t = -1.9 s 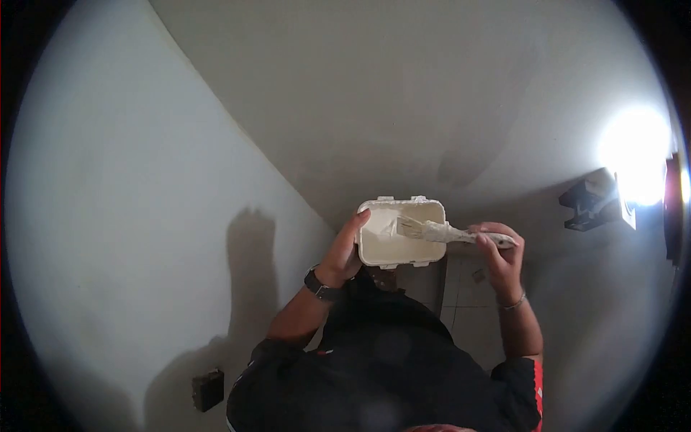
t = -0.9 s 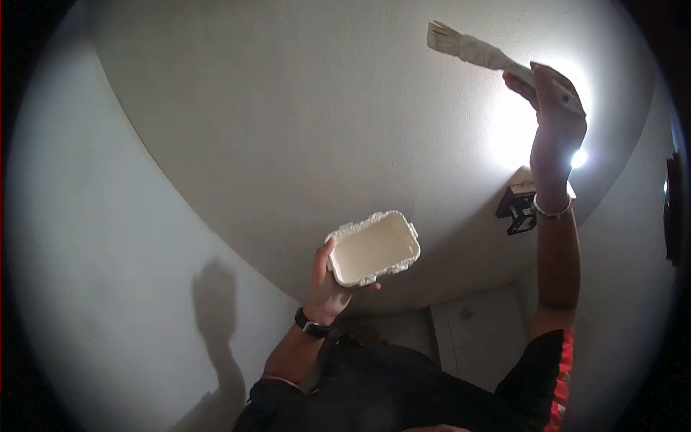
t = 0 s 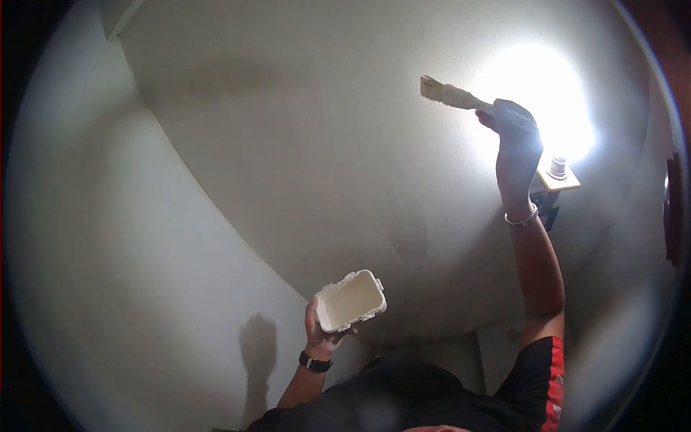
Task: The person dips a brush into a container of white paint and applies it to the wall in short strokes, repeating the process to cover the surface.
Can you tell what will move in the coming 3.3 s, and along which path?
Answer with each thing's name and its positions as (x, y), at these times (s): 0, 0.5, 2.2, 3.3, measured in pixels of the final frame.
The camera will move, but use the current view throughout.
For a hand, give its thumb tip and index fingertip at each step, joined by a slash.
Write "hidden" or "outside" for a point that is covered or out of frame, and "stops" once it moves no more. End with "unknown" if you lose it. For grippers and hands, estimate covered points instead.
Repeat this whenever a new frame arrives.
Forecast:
paint-covered paintbrush: (471, 102) (429, 84) (421, 24) (434, 129)
right hand: (500, 117)/(495, 104) (447, 119)/(443, 104) (443, 45)/(430, 32) (453, 152)/(445, 139)

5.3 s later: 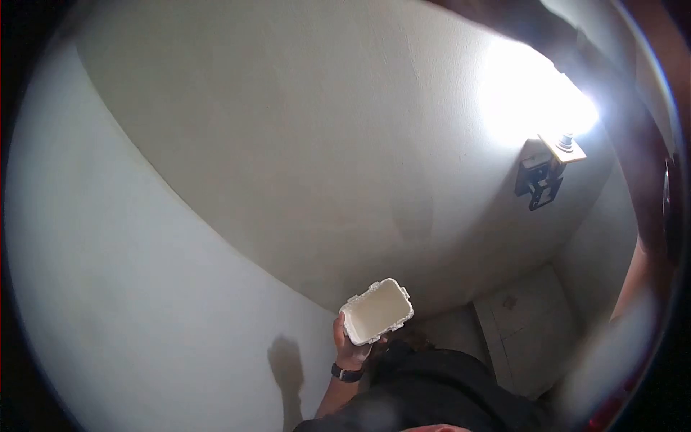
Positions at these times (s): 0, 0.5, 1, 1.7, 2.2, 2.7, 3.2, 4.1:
paint-covered paintbrush: hidden (418, 72) (424, 137) (377, 315) (407, 291) (434, 245) (352, 179) (384, 208)
right hand: outside (440, 88)/(427, 72) (447, 169)/(441, 161) (413, 329)/(392, 323) (425, 280)/(424, 279) (466, 251)/(457, 248) (387, 215)/(385, 199) (402, 227)/(401, 214)

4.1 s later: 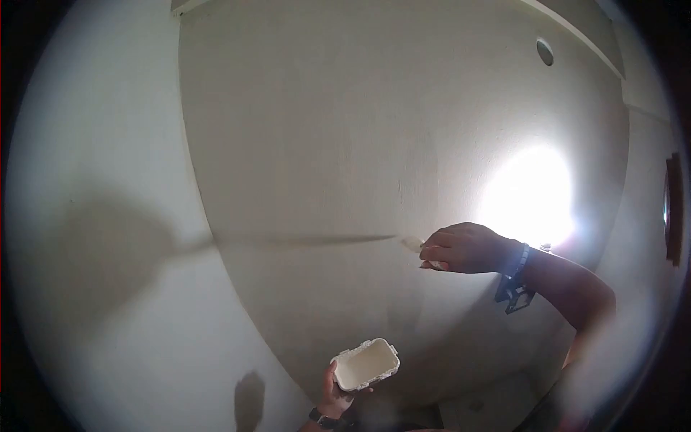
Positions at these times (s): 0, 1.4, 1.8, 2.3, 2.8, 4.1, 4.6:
paint-covered paintbrush: (419, 248) (424, 77) (441, 230) (446, 129) (439, 229) (432, 304) (376, 359)
right hand: (430, 261)/(429, 253) (434, 89)/(434, 83) (452, 253)/(450, 245) (451, 149)/(450, 139) (451, 246)/(450, 243) (452, 323)/(454, 310) (408, 367)/(394, 364)

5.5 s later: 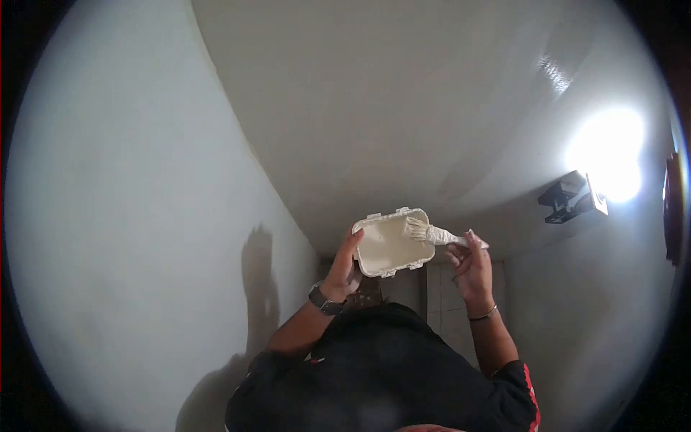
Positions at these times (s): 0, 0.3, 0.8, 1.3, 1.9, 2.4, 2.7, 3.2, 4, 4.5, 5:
paint-covered paintbrush: (444, 235) (449, 243) (556, 178) (520, 204) (542, 164) (603, 114) (533, 157) (563, 114) (582, 105) (521, 184) (603, 136)
left hand: (362, 231)/(379, 224) (354, 231)/(384, 224) (351, 225)/(384, 222) (352, 230)/(374, 219) (348, 231)/(371, 220) (349, 231)/(371, 219) (349, 229)/(370, 217) (348, 227)/(373, 218) (350, 226)/(372, 218) (353, 224)/(376, 219) (353, 231)/(372, 220)
right hand: (475, 235)/(467, 235) (474, 254)/(464, 253) (577, 218)/(569, 209) (519, 241)/(523, 228) (533, 215)/(542, 202) (592, 172)/(601, 152) (522, 210)/(532, 192) (557, 179)/(563, 159) (573, 154)/(579, 141) (517, 220)/(521, 207) (586, 178)/(593, 174)

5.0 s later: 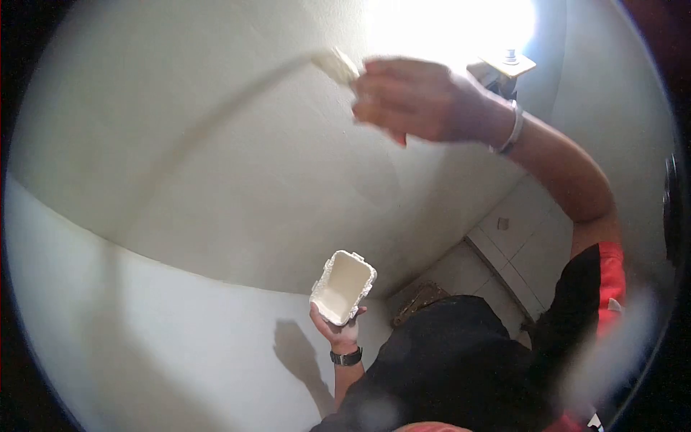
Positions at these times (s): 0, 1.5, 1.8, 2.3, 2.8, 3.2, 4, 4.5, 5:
paint-covered paintbrush: (351, 78) (230, 67) (308, 127) (204, 68) (339, 187) (217, 62) (342, 288) (343, 285) (374, 249)
right hand: (381, 128)/(380, 117) (246, 79)/(243, 67) (340, 171)/(328, 159) (215, 73)/(197, 72) (355, 210)/(356, 197) (267, 103)/(247, 95) (383, 287)/(360, 291) (380, 286)/(362, 289) (392, 228)/(390, 231)

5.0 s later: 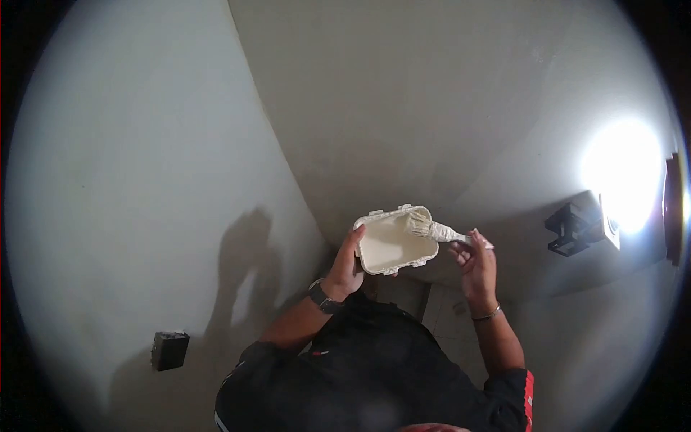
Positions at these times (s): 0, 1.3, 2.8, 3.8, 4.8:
paint-covered paintbrush: (446, 233) (627, 144) hidden hidden hidden
left hand: (361, 226)/(384, 220) (350, 229)/(387, 221) (343, 226)/(382, 218) (340, 231)/(380, 219) (339, 229)/(380, 220)
right hand: (479, 236)/(472, 235) (632, 173)/(644, 154) unknown

